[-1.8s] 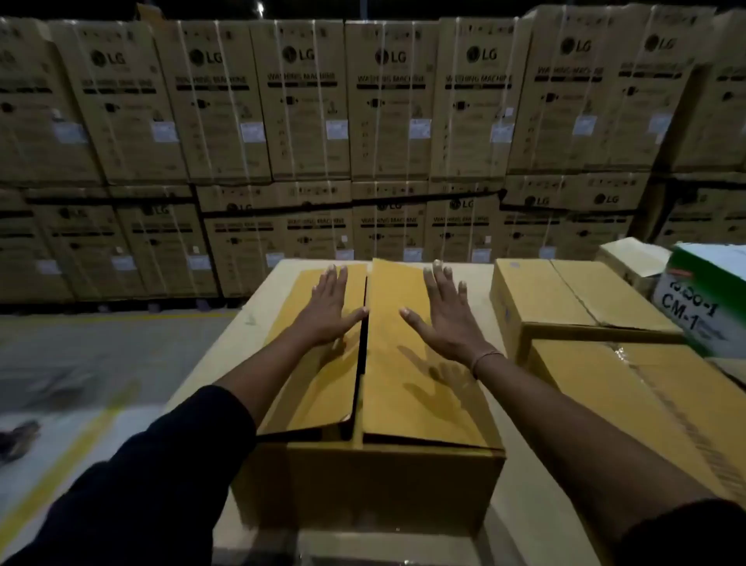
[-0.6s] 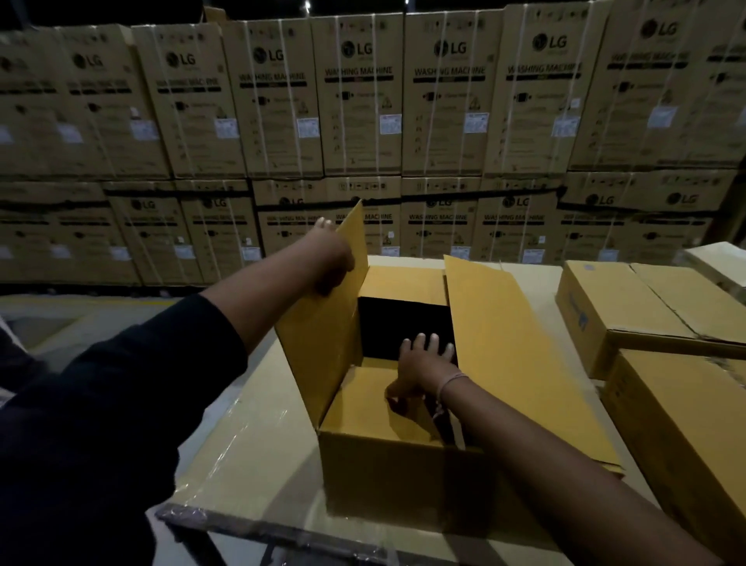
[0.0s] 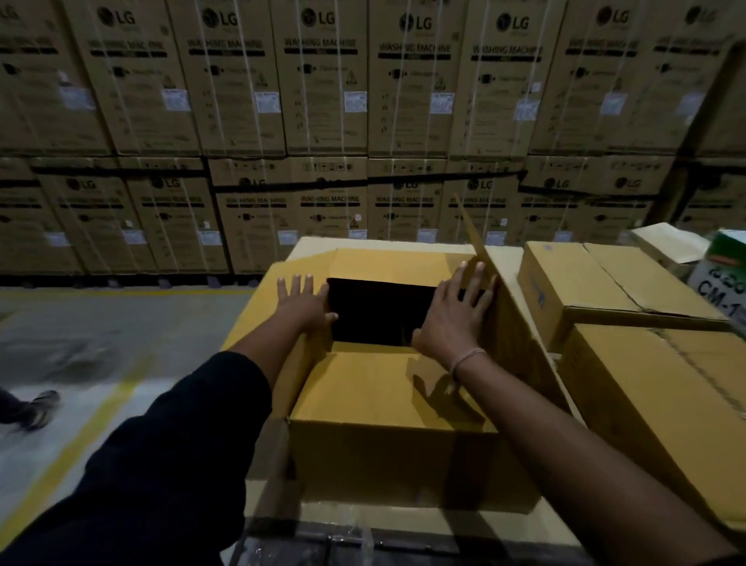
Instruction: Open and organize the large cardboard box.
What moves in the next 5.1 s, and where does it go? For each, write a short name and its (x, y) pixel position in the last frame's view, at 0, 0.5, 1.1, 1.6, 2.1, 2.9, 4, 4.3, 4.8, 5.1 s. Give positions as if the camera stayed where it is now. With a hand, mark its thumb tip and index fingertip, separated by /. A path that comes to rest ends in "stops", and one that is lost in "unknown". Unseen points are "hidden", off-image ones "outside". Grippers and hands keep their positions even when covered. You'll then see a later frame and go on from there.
large yellow cardboard box: (402, 373) (416, 375) (407, 382) (389, 387) (388, 398) (408, 376) (410, 366) (409, 386) stops
left hand: (335, 313)/(322, 282) (340, 330)/(327, 291) (341, 316)/(332, 273) (343, 310)/(334, 268) (343, 309)/(333, 270) (339, 277)/(328, 288) (328, 357)/(316, 330) (340, 354)/(321, 316) (338, 357)/(325, 314) (345, 365)/(344, 314)
right hand: (417, 329)/(450, 280) (489, 333)/(507, 301) (453, 312)/(458, 286) (445, 250)/(450, 225) (442, 277)/(449, 249) (474, 286)/(488, 322) (569, 349)/(550, 365) (518, 499)/(485, 432) (486, 475)/(486, 416) (486, 441)/(494, 392)

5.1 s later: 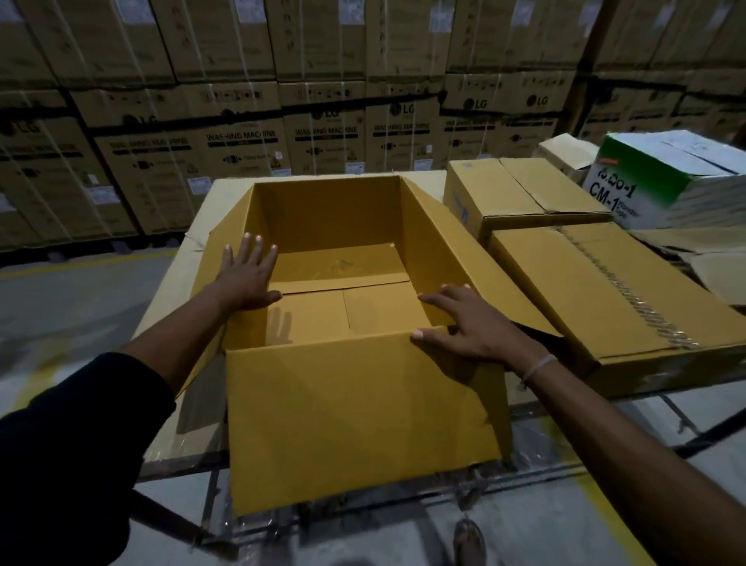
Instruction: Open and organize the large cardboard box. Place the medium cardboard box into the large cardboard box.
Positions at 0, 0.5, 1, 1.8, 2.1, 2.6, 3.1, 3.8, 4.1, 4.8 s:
large yellow cardboard box: (350, 315) (354, 359) stops
medium tan cardboard box: (519, 196) (519, 196) (519, 196) (516, 202) (517, 197) (520, 152) (498, 120) (347, 162) (335, 202) (349, 267)
left hand: (280, 295)/(271, 245) (421, 255)/(411, 221) (489, 219)/(480, 189) (514, 198)/(483, 191) (511, 190)/(482, 185) (513, 147)/(483, 137) (481, 102)/(446, 94) (299, 154)/(267, 145) (284, 204)/(252, 188) (315, 289)/(277, 251)
right hand: (418, 331)/(423, 292) (437, 275)/(453, 234) (517, 214)/(529, 198) (559, 196)/(576, 192) (559, 185)/(576, 186) (570, 140)/(592, 135) (557, 101)/(583, 101) (390, 147)/(426, 137) (376, 194)/(413, 180) (381, 273)/(418, 248)

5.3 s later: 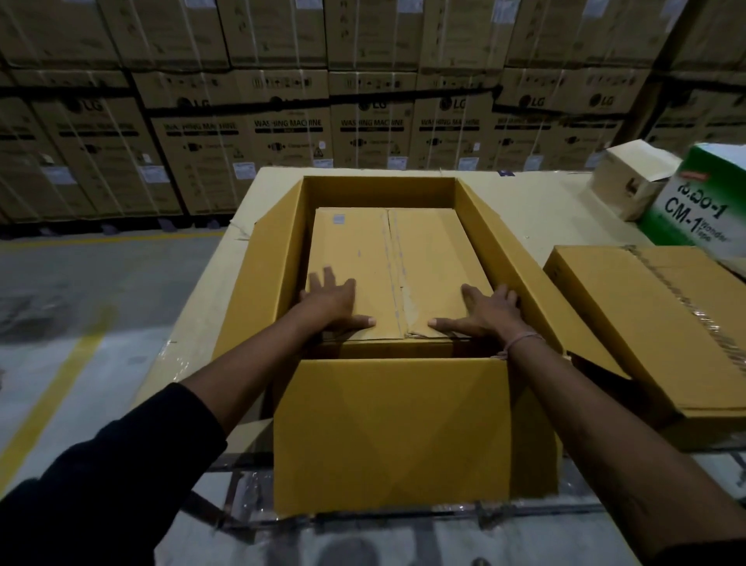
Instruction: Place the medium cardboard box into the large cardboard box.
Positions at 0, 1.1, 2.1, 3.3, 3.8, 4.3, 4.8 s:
medium tan cardboard box: (396, 282) (387, 276) (377, 275) (394, 276) (388, 279) (389, 288) (384, 272)
left hand: (371, 323)/(351, 284) (309, 257)/(310, 234) (327, 268)/(313, 240) (388, 222)/(388, 174) (350, 209)/(358, 172) (356, 209)/(366, 179) (331, 221)/(339, 188)
right hand: (431, 323)/(465, 291) (426, 313)/(450, 289) (392, 271)/(416, 232) (461, 237)/(475, 212) (459, 247)/(469, 230) (417, 264)/(428, 272) (433, 234)/(443, 246)

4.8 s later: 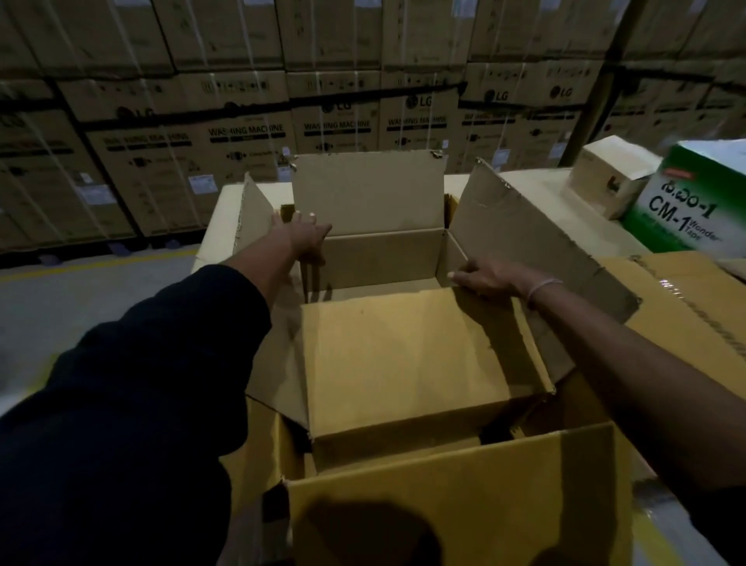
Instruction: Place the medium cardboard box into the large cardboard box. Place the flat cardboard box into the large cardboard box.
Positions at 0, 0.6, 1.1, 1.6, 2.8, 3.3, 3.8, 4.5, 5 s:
medium tan cardboard box: (390, 315) (400, 333) (403, 330) (400, 327) (406, 334) (427, 322) stops
flat yellow box with printed tape: (682, 327) (682, 327) (682, 327) (682, 327) (682, 327) (682, 327) (682, 327) (692, 355) (698, 347)
left hand: (323, 261)/(327, 220) (311, 321)/(315, 261) (300, 315)/(282, 276) (292, 322)/(271, 292) (453, 249)/(439, 194) (595, 211)/(579, 164) (713, 261)/(685, 215) (682, 325)/(618, 298) (698, 311)/(628, 291)
right hand: (446, 272)/(456, 281) (561, 461)/(512, 365) (527, 407)/(514, 310) (523, 395)/(528, 311) (515, 264)/(542, 194) (618, 204)/(636, 188) (720, 263)/(730, 248) (745, 322)/outside (745, 311)/outside

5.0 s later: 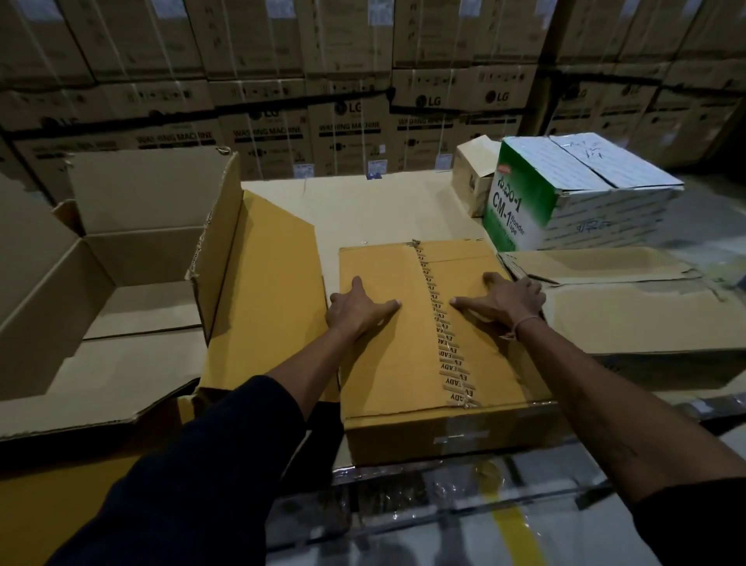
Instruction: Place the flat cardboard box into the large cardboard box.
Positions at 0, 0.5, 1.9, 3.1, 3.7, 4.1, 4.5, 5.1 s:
flat yellow box with printed tape: (443, 338) (449, 258) (60, 10) (9, 224) (67, 283) (70, 281) (86, 297) (103, 310)
left hand: (401, 299)/(359, 281) (404, 221)/(368, 197) outside outside (49, 267)/(35, 235) (50, 253)/(37, 228) (61, 261)/(52, 256) (102, 304)/(81, 295)
right hand: (450, 300)/(488, 280) (468, 231)/(505, 200) outside (59, 173)/(103, 129) (129, 273)/(177, 232) (133, 263)/(179, 226) (136, 267)/(185, 248) (150, 307)/(193, 275)

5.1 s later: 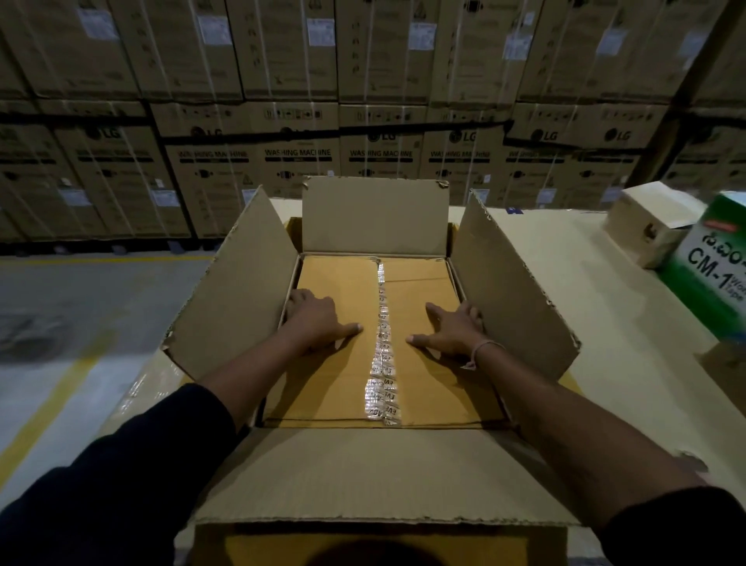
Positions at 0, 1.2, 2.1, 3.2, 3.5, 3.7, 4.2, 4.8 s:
flat yellow box with printed tape: (382, 341) (366, 339) (381, 343) (380, 337) (379, 331) (372, 340) (374, 348) (374, 350)
left hand: (361, 330)/(326, 315) (254, 299)/(270, 287) (324, 338)/(334, 328) (309, 259)/(325, 233) (313, 257)/(324, 229) (315, 268)/(323, 239) (312, 296)/(321, 257) (297, 311)/(312, 267)
right hand: (408, 339)/(431, 308) (367, 360)/(372, 346) (484, 295)/(480, 288) (423, 301)/(429, 320) (442, 321)/(458, 333) (471, 431)/(443, 371) (442, 389)/(437, 325) (480, 320)/(480, 283)

